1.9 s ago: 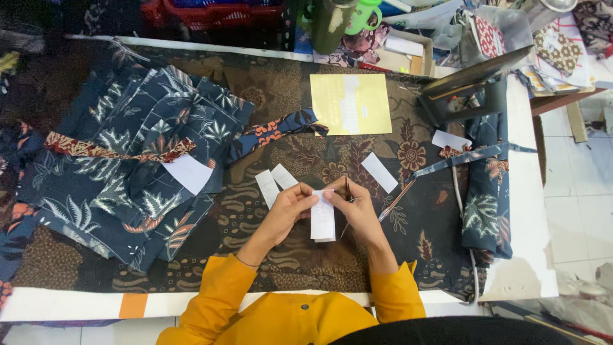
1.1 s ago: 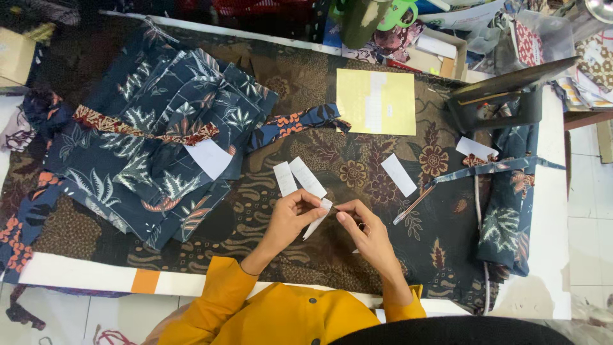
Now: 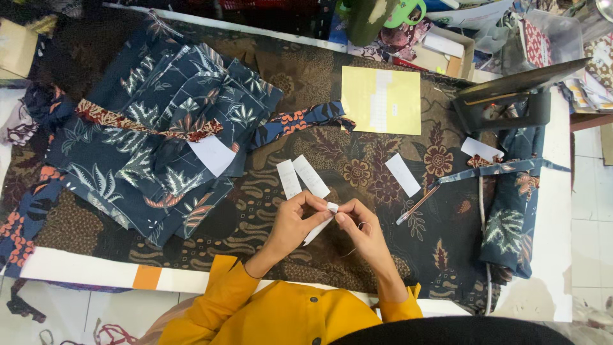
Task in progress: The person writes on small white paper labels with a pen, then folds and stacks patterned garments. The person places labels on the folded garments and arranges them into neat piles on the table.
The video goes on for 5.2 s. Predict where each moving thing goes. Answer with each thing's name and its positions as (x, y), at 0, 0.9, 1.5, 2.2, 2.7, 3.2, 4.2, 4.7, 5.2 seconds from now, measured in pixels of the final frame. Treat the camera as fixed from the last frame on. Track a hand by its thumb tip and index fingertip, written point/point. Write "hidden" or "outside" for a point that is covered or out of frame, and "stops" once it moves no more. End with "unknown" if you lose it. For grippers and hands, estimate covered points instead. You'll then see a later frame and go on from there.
white paper label bundle: (321, 221) (305, 223) (317, 151) stops
white paper label: (310, 176) (310, 176) (359, 191) (310, 200) (313, 204) (303, 224) (304, 227) (301, 233) (300, 212)
white paper label: (289, 179) (289, 179) (289, 179) (299, 202) (306, 207) (298, 227) (301, 228) (299, 233) (298, 212)
red and green thread snips: hidden hidden (368, 202) (337, 211) (336, 209) (342, 207) hidden hidden hidden
left hand: (327, 215)/(322, 211) (317, 203)/(315, 193) (317, 148)/(308, 114) (301, 187)/(301, 172) (311, 191)/(308, 184) (313, 209)/(313, 208) (315, 214)/(302, 201) (316, 214)/(304, 202) (309, 194)/(310, 187)
right hand: (339, 216)/(339, 217) (335, 214)/(333, 206) (360, 205)/(369, 196) (323, 210)/(323, 194) (322, 211)/(328, 190) (324, 209)/(326, 209) (326, 215)/(324, 215) (326, 217)/(326, 217) (345, 204)/(348, 189)

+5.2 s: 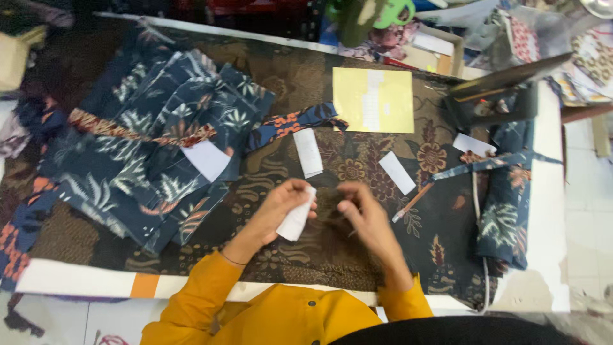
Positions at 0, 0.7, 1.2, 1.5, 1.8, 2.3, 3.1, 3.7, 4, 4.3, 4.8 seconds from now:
white paper label: (297, 214) (285, 161) stops
white paper label: (295, 214) (286, 161) (286, 161) (286, 161) (286, 161) hidden hidden hidden hidden hidden hidden
brown pen: (413, 202) (405, 212) (435, 148) (405, 124) (398, 128) (401, 134) (398, 138) stops
yellow sticker sheet: (373, 100) (373, 100) (373, 117) stops
left hand: (306, 196)/(307, 189) (339, 155)/(345, 130) (369, 175)/(364, 141) (370, 177)/(365, 145) (371, 180)/(366, 148) (370, 182)/(364, 149) (366, 183)/(361, 148) stops
right hand: (342, 204)/(344, 189) (421, 212)/(416, 203) (404, 145)/(412, 141) (377, 118)/(385, 118) (376, 123)/(382, 124) (377, 130)/(383, 131) (374, 132)/(381, 133) stops

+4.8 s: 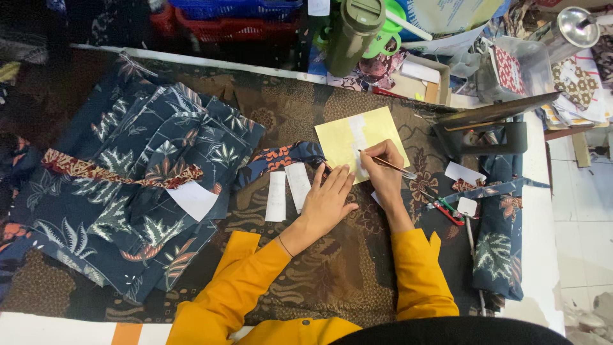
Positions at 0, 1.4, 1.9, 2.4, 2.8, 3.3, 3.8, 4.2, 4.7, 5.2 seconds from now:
yellow sticker sheet: (361, 145) (356, 139) (348, 131) stops
left hand: (357, 206)/(351, 172) (356, 204)/(347, 167) (356, 202)/(344, 163) (355, 201)/(342, 163) (355, 201)/(342, 163) (354, 199)/(341, 161) (351, 197)/(338, 158) stops

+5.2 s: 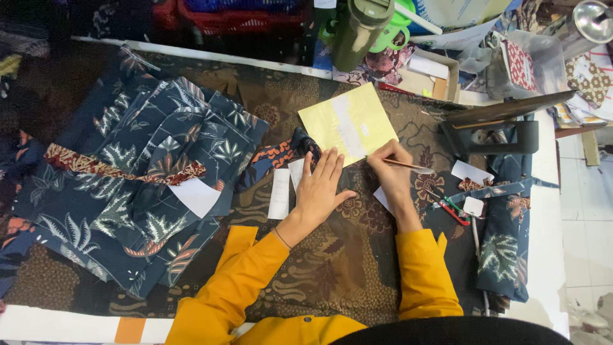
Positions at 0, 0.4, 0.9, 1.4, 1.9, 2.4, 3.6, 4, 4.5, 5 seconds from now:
brown pen: (401, 164) (434, 135) (418, 147) stops
yellow sticker sheet: (348, 125) (361, 130) (361, 139) stops
red batik strip with white tag: (125, 175) (125, 175) (125, 175) (5, 158) (24, 195) stops
small navy leaf-print fabric bundle: (182, 159) (182, 159) (182, 159) (182, 159) (191, 163) (272, 111) (506, 233) (505, 267) stops
navy leaf-print fabric panels: (103, 212) (103, 212) (103, 212) (103, 212) (103, 212) (103, 212) (89, 144) (125, 202) (269, 259) (262, 266)
left hand: (355, 194)/(340, 154) (376, 195)/(374, 156) (239, 169)/(239, 146) (65, 123)/(5, 114) (178, 178)/(144, 151) (213, 201)/(202, 176) (87, 111)/(79, 108) (148, 166)/(138, 180) (262, 246)/(260, 225) (219, 231)/(217, 226)
right hand: (370, 156)/(379, 158) (428, 159)/(439, 143) (365, 156)/(367, 140) (227, 201)/(216, 189) (183, 205)/(181, 165) (297, 97)/(298, 85) (462, 245)/(494, 215) (377, 200)/(346, 187) (334, 229)/(329, 204) (308, 234)/(305, 210)

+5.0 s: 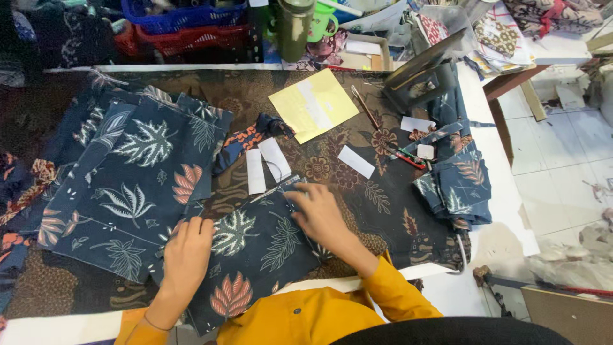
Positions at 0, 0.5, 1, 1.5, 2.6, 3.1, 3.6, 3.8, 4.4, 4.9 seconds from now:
navy leaf-print fabric panels: (257, 251) (255, 249) (278, 262) (289, 275) (295, 245) (298, 239) stops
left hand: (209, 232)/(206, 228) (232, 282)/(229, 271) (274, 279)/(269, 273) (226, 267)/(244, 258) (230, 231)/(207, 196) (271, 192)/(270, 178) (273, 192)/(266, 182) (273, 190)/(268, 181) (276, 194)/(267, 191) (279, 214)/(282, 206)
right hand: (294, 216)/(286, 193) (266, 244)/(260, 238) (333, 295)/(315, 282) (352, 312)/(336, 315) (312, 210)/(307, 205) (307, 106)/(309, 102) (310, 112)/(314, 105) (310, 132)/(314, 128) (315, 115)/(315, 108) (314, 114)/(316, 111)

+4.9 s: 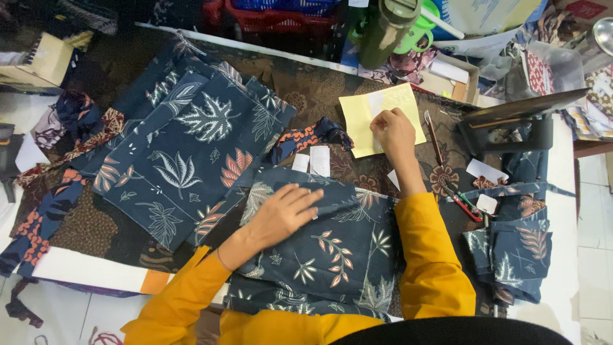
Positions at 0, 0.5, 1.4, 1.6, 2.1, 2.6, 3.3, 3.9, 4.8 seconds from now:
navy leaf-print folded fabric: (186, 155) (186, 155) (186, 155) (186, 155) (186, 155) (186, 155) (186, 155) (186, 155) (211, 181)
left hand: (307, 217)/(312, 210) (305, 200)/(307, 180) (307, 216)/(321, 201) (306, 233)/(320, 218) (314, 294)/(311, 283) (315, 229)/(321, 198) (275, 301)/(295, 291) (241, 178)/(237, 167) (269, 212)/(271, 203)
right hand: (370, 125)/(373, 122) (337, 186)/(339, 185) (373, 128)/(374, 126) (372, 132)/(376, 125) (321, 193)/(327, 187) (332, 305)/(320, 292) (296, 259)/(298, 220) (323, 319)/(312, 304) (287, 181)/(261, 162)

